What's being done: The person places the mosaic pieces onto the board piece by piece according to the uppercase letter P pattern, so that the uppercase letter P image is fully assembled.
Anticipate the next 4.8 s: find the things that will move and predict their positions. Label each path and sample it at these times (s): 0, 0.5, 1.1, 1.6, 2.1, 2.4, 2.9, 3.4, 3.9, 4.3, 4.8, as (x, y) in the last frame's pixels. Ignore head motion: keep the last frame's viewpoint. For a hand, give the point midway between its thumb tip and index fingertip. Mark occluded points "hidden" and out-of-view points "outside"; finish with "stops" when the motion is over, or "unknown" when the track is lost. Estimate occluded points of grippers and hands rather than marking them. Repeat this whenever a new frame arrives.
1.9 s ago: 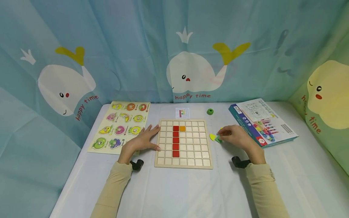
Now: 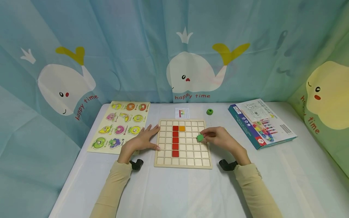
green square tile: (200, 138) (187, 139) (182, 140) stops
right hand: (209, 137) (196, 139) (190, 141) (194, 139) (213, 136) (223, 133) (229, 132) (229, 131) (228, 131) stops

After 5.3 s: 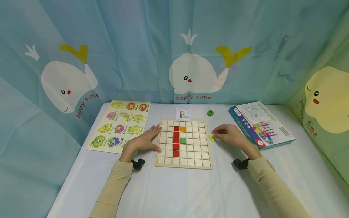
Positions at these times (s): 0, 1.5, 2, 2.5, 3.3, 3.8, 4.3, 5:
yellow quarter-circle tile: (212, 138) (197, 137) (190, 140) stops
right hand: (221, 135) (205, 135) (197, 138) (197, 138) (212, 135) (221, 133) (225, 133) (220, 131)

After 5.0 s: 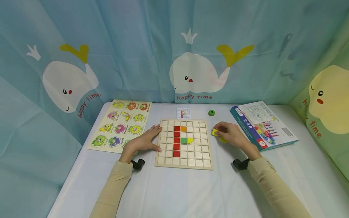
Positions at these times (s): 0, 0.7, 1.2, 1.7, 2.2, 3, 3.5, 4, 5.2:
yellow square tile: (215, 133) (201, 132) (193, 133) (190, 135) stops
yellow quarter-circle tile: (223, 140) (223, 140) (223, 140) (223, 140) (223, 140) (223, 140) (223, 139) (218, 133) hidden
right hand: (221, 131) (209, 132) (201, 132) (198, 135) (206, 133) (227, 137) (229, 140) (224, 134) unknown

